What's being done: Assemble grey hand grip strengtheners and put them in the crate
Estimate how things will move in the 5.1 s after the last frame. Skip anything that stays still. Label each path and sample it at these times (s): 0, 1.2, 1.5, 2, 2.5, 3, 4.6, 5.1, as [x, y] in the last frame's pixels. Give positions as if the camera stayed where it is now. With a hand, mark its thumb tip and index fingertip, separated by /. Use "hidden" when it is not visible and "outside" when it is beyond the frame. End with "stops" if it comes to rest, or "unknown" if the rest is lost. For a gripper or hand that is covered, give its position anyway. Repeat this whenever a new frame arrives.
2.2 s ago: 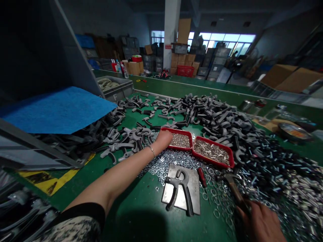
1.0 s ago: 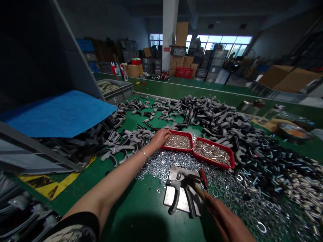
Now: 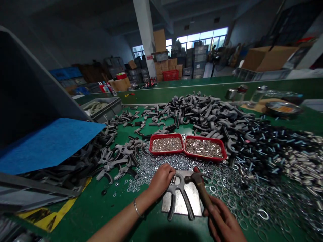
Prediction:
wooden-handled hammer: [204, 194] [206, 191] [205, 191] [204, 191] [204, 193] [199, 178] [218, 212] [218, 212]
grey hand grip strengthener: [179, 194] [179, 194] [179, 194] [179, 194] [179, 194] [177, 191] [129, 170] [111, 199]
left hand: [175, 171]/[175, 175] [173, 173]/[174, 176] [172, 173]/[173, 175] [175, 173]/[175, 176] [174, 172]/[174, 175] [171, 182]/[170, 176] [135, 168]/[130, 171] unknown
right hand: [211, 204]/[207, 198] [211, 202]/[209, 194] [210, 202]/[208, 194] [209, 204]/[207, 195] [209, 205]/[206, 196] [210, 198]/[202, 180] [253, 225]/[245, 213] unknown

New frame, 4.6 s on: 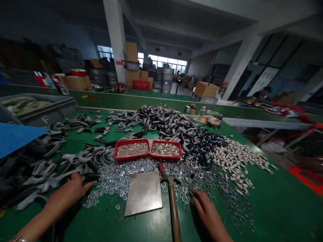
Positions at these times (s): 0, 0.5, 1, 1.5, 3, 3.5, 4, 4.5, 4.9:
grey hand grip strengthener: [83, 183] [47, 228] stops
grey grip handle with spring housing: hidden hidden hidden [78, 170] [128, 215] [124, 204] [105, 200] [112, 195] [134, 208]
small steel spring: hidden hidden hidden [126, 203] [145, 217] [140, 206] [121, 200] [143, 199] [156, 200]
black adjustment screw knob: hidden hidden hidden hidden hidden hidden hidden [138, 205] [150, 209]

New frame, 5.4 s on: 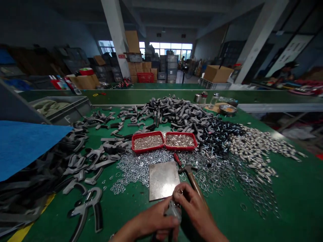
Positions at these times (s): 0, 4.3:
grey grip handle with spring housing: [173, 216] [156, 194]
small steel spring: [178, 195] [157, 183]
left hand: [182, 222]/[183, 209] [160, 189]/[159, 193]

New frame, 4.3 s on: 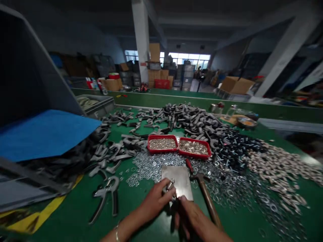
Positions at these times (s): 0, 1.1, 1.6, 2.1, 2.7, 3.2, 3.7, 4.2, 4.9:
wooden-handled hammer: [206, 197] [206, 197] [206, 197] [206, 197] [206, 197] [212, 194] [220, 189] [220, 180] [201, 170]
grey grip handle with spring housing: [169, 194] [176, 197] [175, 198] [178, 190] [174, 179] stops
small steel spring: [171, 184] [176, 188] [172, 190] [177, 182] [182, 176] stops
black adjustment screw knob: hidden [182, 199] [179, 202] [182, 198] [177, 189] stops
left hand: [175, 190]/[173, 194] [181, 189]/[183, 190] [178, 188]/[180, 192] [183, 188]/[183, 187] [188, 157]/[189, 156] [190, 149]/[189, 146] [174, 165]/[175, 166] [175, 172]/[172, 175] [176, 191]/[172, 165]

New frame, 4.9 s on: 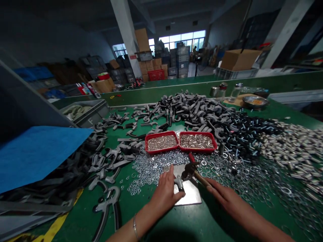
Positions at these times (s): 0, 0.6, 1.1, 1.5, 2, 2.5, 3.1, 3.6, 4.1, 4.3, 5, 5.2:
wooden-handled hammer: [203, 182] [206, 177] [223, 190] stops
grey grip handle with spring housing: [177, 183] [174, 185] [179, 191] [184, 197] [190, 206] [193, 219] [189, 205] [186, 195] stops
grey hooked grip handle: hidden hidden [133, 131] [146, 127] [175, 196] [181, 204] [176, 198] [175, 186] [175, 186] [175, 186] [179, 182] [181, 179]
small steel spring: [186, 178] [187, 180] [188, 179] [189, 179] [190, 179] [193, 189] [188, 182] [189, 178] stops
black adjustment screw knob: [182, 192] [193, 193] stops
left hand: [182, 193]/[174, 165] [163, 174]/[157, 157] [142, 136]/[141, 133] [147, 128]/[147, 126] [177, 181]/[181, 186] [184, 194]/[187, 192] [189, 200]/[186, 186] [188, 140]/[188, 141] [187, 139]/[189, 139] [187, 149]/[189, 149] [181, 179]/[182, 182] [184, 180]/[184, 182]
right hand: [207, 188]/[199, 179] [214, 186]/[210, 177] unknown

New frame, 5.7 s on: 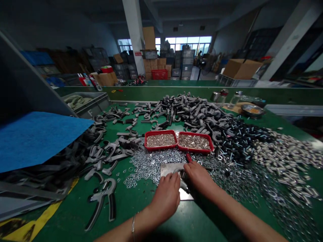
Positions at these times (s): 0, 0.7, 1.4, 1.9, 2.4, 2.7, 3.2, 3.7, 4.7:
wooden-handled hammer: [217, 186] [217, 186] [217, 186] [208, 183] [206, 180] [207, 181] [205, 187] [223, 184] [223, 184]
grey grip handle with spring housing: [182, 186] [182, 187] [182, 188] [182, 188] [183, 189] [182, 189] [182, 189] [170, 185] [171, 184]
grey hooked grip handle: [177, 174] [178, 174] [177, 174] [177, 174] [178, 174] [178, 174] [179, 175] [182, 185] [181, 185]
small steel spring: [184, 176] [185, 177] [185, 177] [185, 178] [186, 177] [186, 178] [180, 174] [174, 171] [174, 171]
red-handled punch tool: [189, 159] [189, 159] [189, 159] [189, 159] [189, 159] [189, 159] [189, 159] [190, 159] [185, 171]
left hand: [179, 193]/[182, 177] [178, 189]/[181, 176] [177, 188]/[181, 176] [175, 189]/[181, 177] [176, 190]/[182, 177] [175, 190]/[182, 177] [175, 192]/[173, 167] [166, 183]/[168, 171] [173, 188]/[172, 173]
right hand: [187, 172]/[184, 174] [189, 169]/[189, 174] [189, 172]/[189, 175] [202, 181]/[202, 177] [212, 190]/[211, 185] [213, 194]/[211, 192] [208, 194]/[209, 196] [195, 163]/[196, 165] [180, 169]/[181, 169]

